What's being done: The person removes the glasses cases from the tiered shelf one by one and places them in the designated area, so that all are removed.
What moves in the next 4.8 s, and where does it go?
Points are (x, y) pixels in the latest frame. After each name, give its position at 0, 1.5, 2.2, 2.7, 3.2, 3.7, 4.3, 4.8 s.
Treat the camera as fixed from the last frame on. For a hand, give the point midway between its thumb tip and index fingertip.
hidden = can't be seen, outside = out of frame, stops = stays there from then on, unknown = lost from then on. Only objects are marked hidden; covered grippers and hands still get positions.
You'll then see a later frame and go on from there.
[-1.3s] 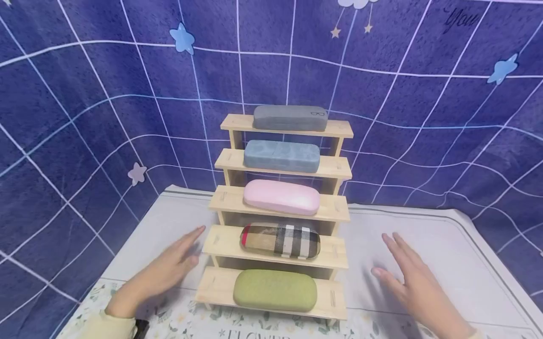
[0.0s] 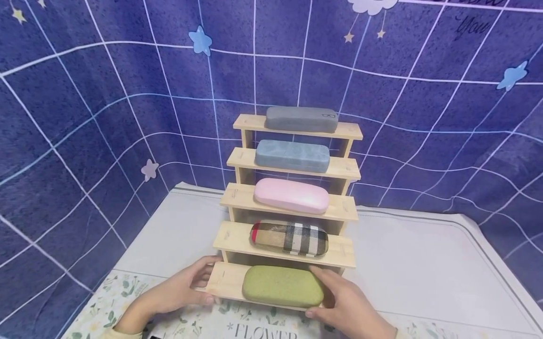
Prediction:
olive green glasses case: (284, 286) (334, 288) (357, 294) (378, 307) (411, 322) (412, 334) outside outside
right hand: (301, 287) (351, 291) (376, 298) (398, 309) (426, 318) (423, 324) (428, 298) (361, 249)

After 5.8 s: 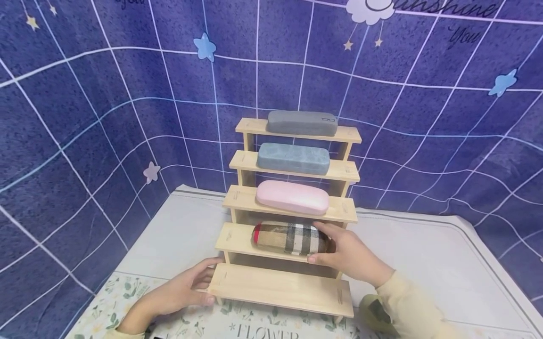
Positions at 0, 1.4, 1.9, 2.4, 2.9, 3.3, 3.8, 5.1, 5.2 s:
plaid glasses case: (291, 238) (346, 238) (364, 241) (383, 245) (400, 255) (406, 263) (402, 282) (405, 297) (405, 297)
right hand: (305, 239) (361, 240) (380, 243) (400, 248) (417, 257) (422, 266) (415, 282) (418, 301) (418, 302)

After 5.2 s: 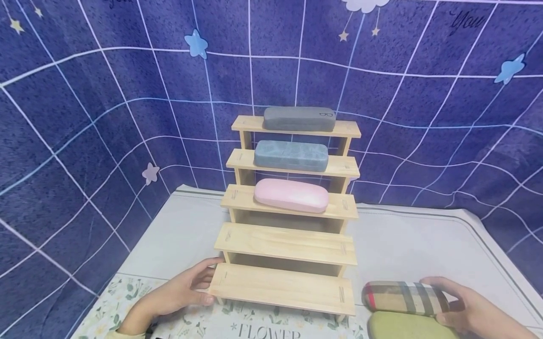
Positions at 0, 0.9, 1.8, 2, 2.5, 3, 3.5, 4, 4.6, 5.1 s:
plaid glasses case: (406, 298) (389, 332) stops
pink glasses case: (292, 195) (292, 195) (292, 195) (292, 195) (292, 195) (298, 197) (322, 198) (340, 197) (360, 199) (388, 207)
right hand: (422, 299) (407, 258) (326, 200) (316, 199) (306, 197) (311, 199) (335, 199) (353, 197) (375, 202) (403, 210)

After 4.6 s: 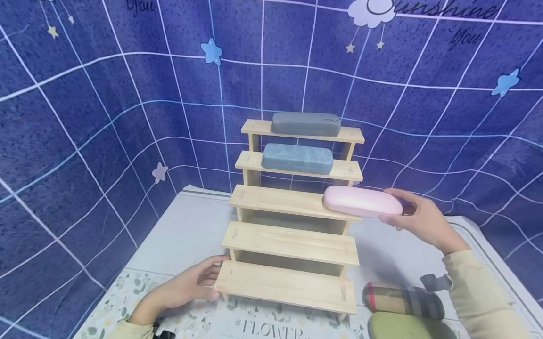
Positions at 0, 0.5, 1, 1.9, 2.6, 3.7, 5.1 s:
pink glasses case: (363, 202) (390, 210) (409, 227) (398, 263) (397, 271) stops
right hand: (377, 204) (404, 213) (422, 230) (411, 261) (411, 267) (394, 214) (321, 156)

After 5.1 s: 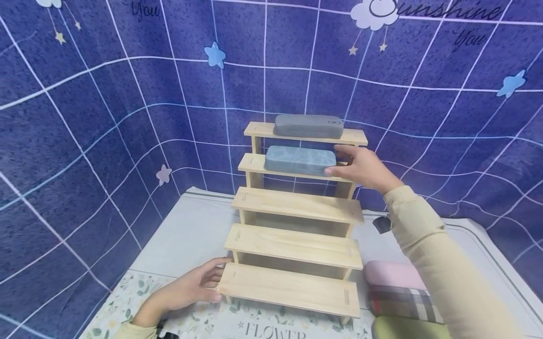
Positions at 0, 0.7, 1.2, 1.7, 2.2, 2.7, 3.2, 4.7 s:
blue glasses case: (300, 160) (303, 160) (314, 160) (330, 159) (343, 157) (359, 161) (382, 167) (409, 220)
right hand: (324, 158) (319, 161) (330, 160) (345, 157) (360, 157) (377, 161) (398, 167) (424, 220)

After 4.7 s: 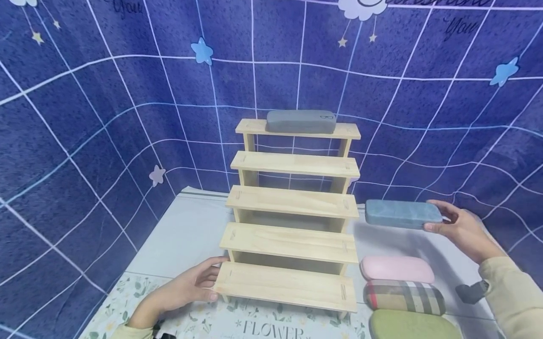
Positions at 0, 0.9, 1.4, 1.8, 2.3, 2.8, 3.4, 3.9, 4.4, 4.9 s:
blue glasses case: (403, 214) (392, 240) (391, 243) stops
gray glasses case: (301, 121) (301, 121) (301, 121) (301, 121) (301, 121) (301, 121) (302, 122) (302, 122) (320, 123) (344, 124)
right hand: (419, 214) (406, 239) (412, 245) (406, 208) (366, 138) (329, 112) (312, 107) (312, 117) (331, 120) (356, 123)

